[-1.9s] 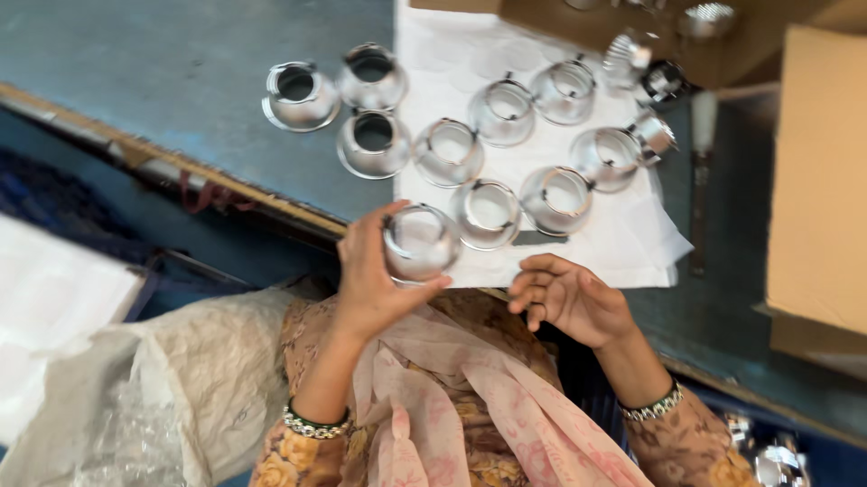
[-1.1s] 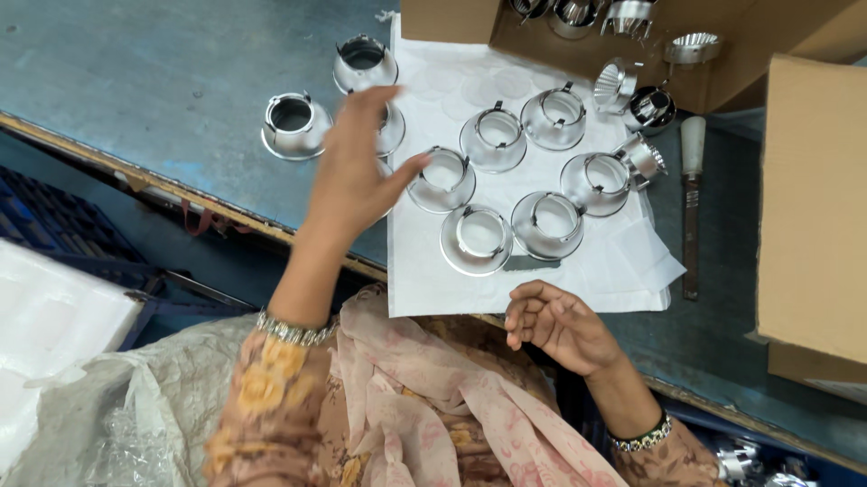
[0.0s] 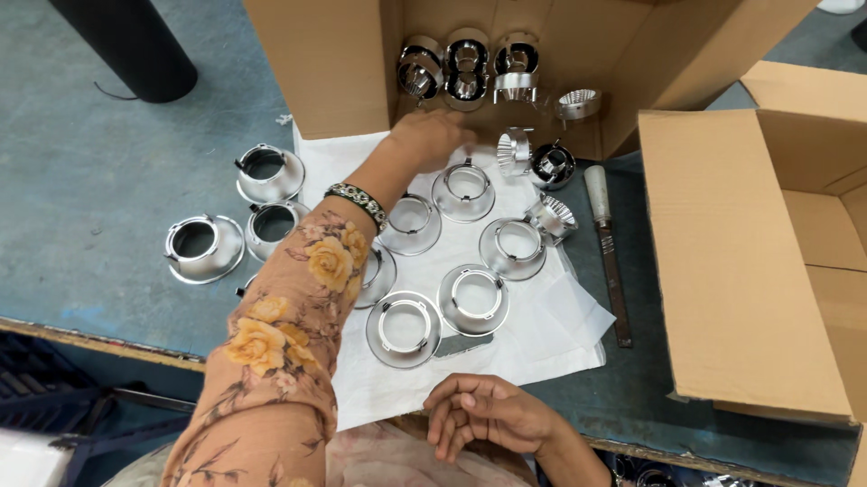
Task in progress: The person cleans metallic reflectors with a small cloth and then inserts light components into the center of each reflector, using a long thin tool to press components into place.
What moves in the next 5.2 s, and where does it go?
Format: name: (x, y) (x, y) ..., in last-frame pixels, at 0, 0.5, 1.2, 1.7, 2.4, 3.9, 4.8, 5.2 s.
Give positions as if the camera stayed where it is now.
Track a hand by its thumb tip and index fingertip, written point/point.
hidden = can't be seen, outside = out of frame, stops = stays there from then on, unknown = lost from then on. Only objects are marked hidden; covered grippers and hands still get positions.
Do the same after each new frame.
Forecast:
stack of frosted discs: hidden hidden hidden (396, 135) (428, 403) (396, 472) (386, 463) (358, 459)
frosted plastic disc: hidden hidden hidden hidden hidden (427, 305) (411, 310) (407, 313)
left hand: (441, 153)/(468, 152) (455, 157)/(483, 150) (393, 203)/(422, 165) (401, 154)/(396, 120) (401, 394)/(422, 356) (376, 448)/(396, 432) (371, 437)/(387, 421) (370, 449)/(376, 418)
right hand: (462, 393)/(431, 405) (452, 398)/(424, 411) (459, 400)/(430, 410) (459, 399)/(429, 409) (504, 363)/(490, 359) (427, 307)/(423, 295) (415, 307)/(411, 297) (407, 311)/(400, 303)

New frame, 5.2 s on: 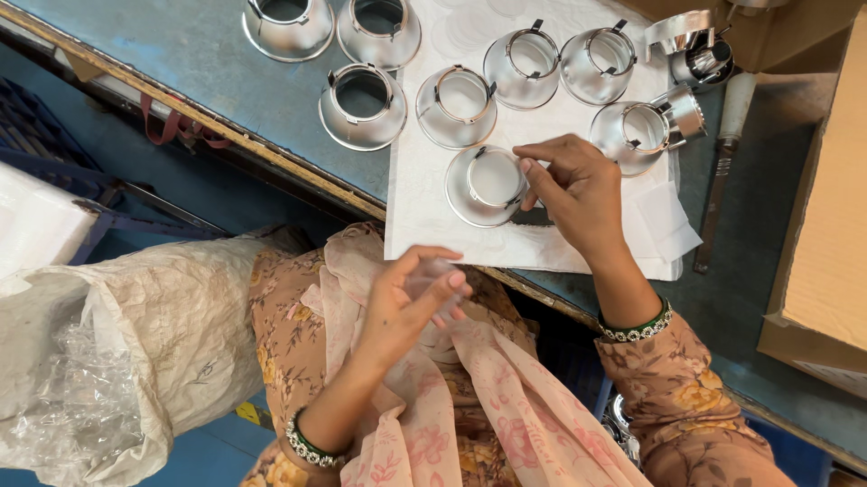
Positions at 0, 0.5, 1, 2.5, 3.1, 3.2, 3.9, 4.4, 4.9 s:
stack of frosted discs: (436, 285) (426, 249) (437, 245) (477, 284) (460, 290) (460, 290) (452, 289) (448, 290) (441, 288)
frosted plastic disc: hidden hidden hidden (607, 198) (582, 166) (582, 166) (618, 130) (644, 94) (583, 163)
left hand: (456, 278)/(458, 257) (464, 241)/(458, 195) (472, 242)/(461, 183) (498, 287)/(502, 261) (483, 288)/(483, 267) (483, 288)/(484, 267) (474, 286)/(474, 264) (469, 287)/(469, 265) (464, 286)/(464, 264)
right hand: (525, 162)/(518, 153) (547, 186)/(532, 161) (490, 235)/(500, 193) (639, 183)/(635, 184) (600, 139)/(598, 137) (596, 138)/(593, 139) (642, 113)/(638, 109) (645, 118)/(669, 89) (598, 136)/(595, 127)

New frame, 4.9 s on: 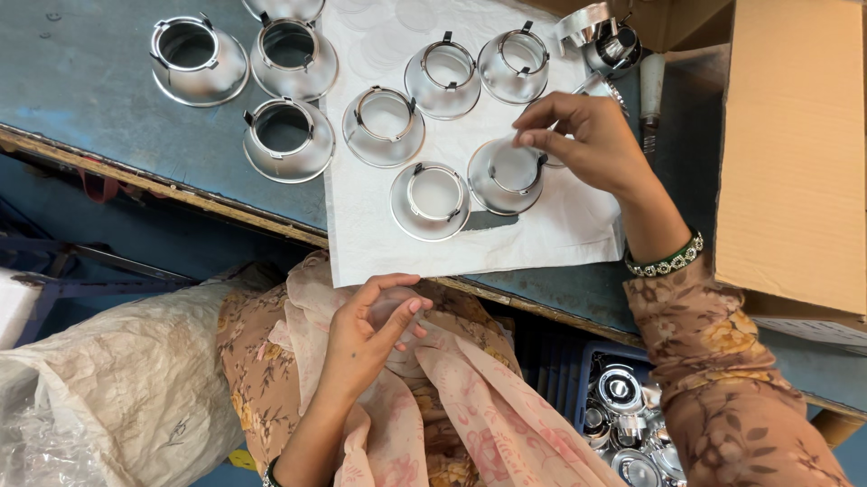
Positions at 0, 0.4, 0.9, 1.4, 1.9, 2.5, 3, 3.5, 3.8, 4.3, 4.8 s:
stack of frosted discs: (393, 310) (392, 309) (391, 309) (387, 310) (391, 313) (364, 306) (344, 168) (351, 158) (350, 157) (351, 157) (352, 164)
frosted plastic disc: hidden hidden hidden hidden hidden (455, 185) (412, 80) (378, 106) (379, 106) (379, 107) (377, 115)
left hand: (414, 305)/(414, 281) (413, 305)/(413, 279) (412, 303)/(412, 277) (409, 302)/(408, 275) (414, 313)/(401, 263) (377, 287)/(382, 264) (365, 150)/(358, 130) (368, 141)/(349, 106) (367, 141)/(348, 106) (369, 141)/(349, 109) (366, 152)/(349, 122)
right hand: (522, 134)/(519, 124) (518, 143)/(514, 133) (519, 149)/(513, 136) (538, 162)/(524, 145) (421, 296)/(420, 286) (482, 163)/(476, 161) (436, 79)/(435, 48) (391, 73)/(383, 64) (389, 74)/(381, 68) (397, 60)/(363, 46) (406, 101)/(368, 87)

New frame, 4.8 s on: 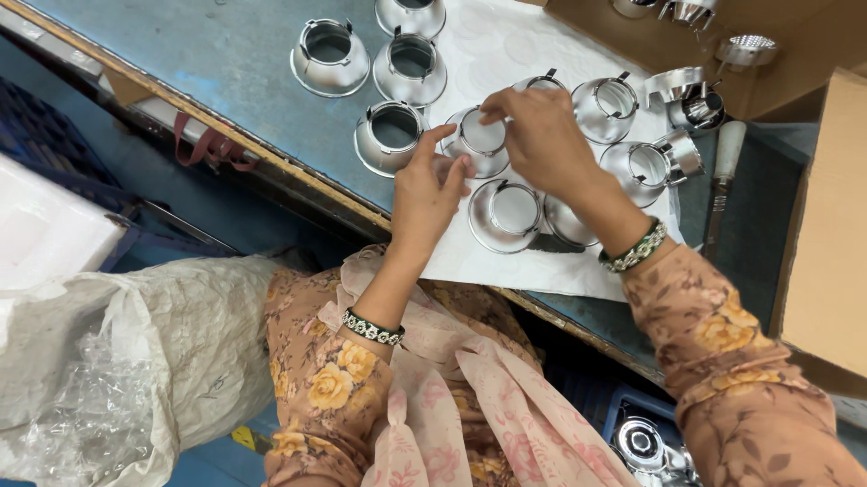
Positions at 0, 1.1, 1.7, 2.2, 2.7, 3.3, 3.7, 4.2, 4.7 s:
stack of frosted discs: (446, 169) (426, 165) (361, 126) (365, 129) hidden hidden hidden hidden hidden
frosted plastic disc: hidden (482, 138) (416, 95) (412, 112) (410, 115) (410, 116) (410, 121) (404, 122) (403, 118)
left hand: (462, 161)/(453, 132) (412, 172)/(425, 156) (382, 118)/(373, 97) (377, 110)/(373, 104) (370, 105)/(362, 94) (371, 105)/(363, 95) (429, 164)/(377, 93) (429, 162)/(371, 90) (424, 155)/(371, 94)
right hand: (513, 124)/(485, 106) (509, 127)/(509, 117) (446, 97)/(441, 89) (426, 85)/(415, 76) (414, 88)/(406, 80) (416, 95)/(411, 85) (417, 105)/(410, 88) (437, 113)/(412, 75) (455, 111)/(411, 66)

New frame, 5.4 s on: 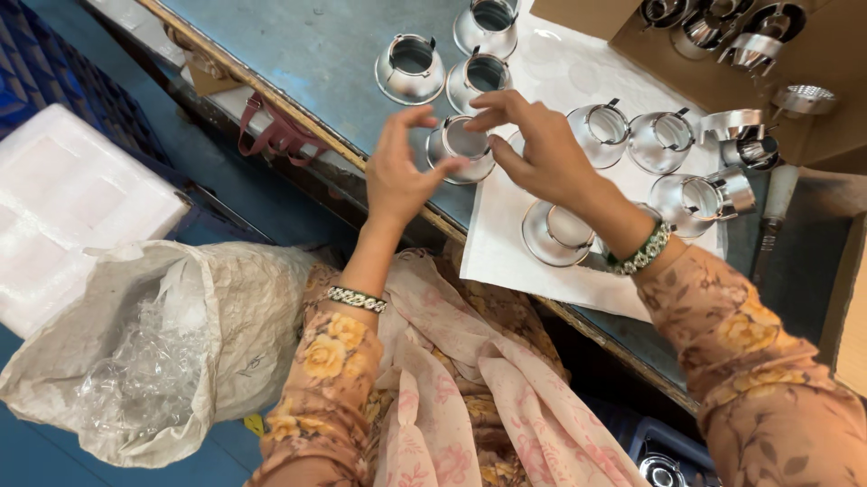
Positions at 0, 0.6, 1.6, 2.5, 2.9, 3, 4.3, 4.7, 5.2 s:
silver conical reflector: (480, 82) (480, 82) (496, 94) stops
silver conical reflector: (409, 69) (409, 69) (409, 69) (409, 69) (409, 69) (409, 69) (415, 54) (428, 58) (431, 65)
frosted plastic disc: hidden (522, 172) (584, 99) (504, 83) stops
frosted plastic disc: hidden hidden hidden hidden hidden hidden (556, 87) (593, 41) (503, 33)
left hand: (472, 161)/(426, 106) (470, 160)/(510, 149) (521, 104)/(502, 31) (472, 102)/(479, 71) (475, 102)/(481, 70) (475, 103)/(480, 71) (436, 80)/(397, 4) (448, 91)/(408, 13) (454, 84)/(417, 22)
right hand: (490, 141)/(476, 99) (548, 171)/(542, 166) (618, 103)/(610, 96) (530, 68)/(529, 60) (526, 75)/(528, 63) (531, 77)/(527, 64) (545, 109)/(548, 70) (597, 44)/(598, 37) (514, 27)/(511, 1)

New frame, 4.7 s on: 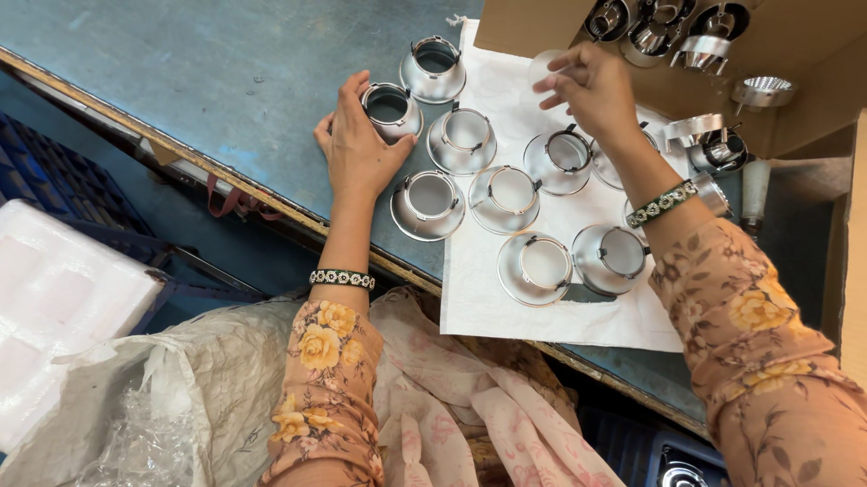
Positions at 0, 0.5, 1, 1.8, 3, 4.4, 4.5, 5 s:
silver conical reflector: (389, 114) (397, 120) (406, 121) (406, 119) (407, 120) (396, 121) stops
frosted plastic disc: (550, 73) (458, 82) (405, 93) (403, 108) (405, 111) (400, 108) (400, 108) hidden
left hand: (414, 140)/(363, 74) (419, 133)/(373, 81) (430, 136)/(370, 84) (435, 138)/(374, 83) (433, 141)/(375, 85) (403, 105)/(360, 75) (418, 100)/(377, 58) (465, 88)/(436, 38)
right hand: (554, 76)/(555, 69) (468, 77)/(462, 51) (422, 93)/(430, 75) (419, 101)/(432, 97) (443, 102)/(434, 98) (554, 102)/(559, 76) (545, 118)/(555, 86) (571, 93)/(578, 79)

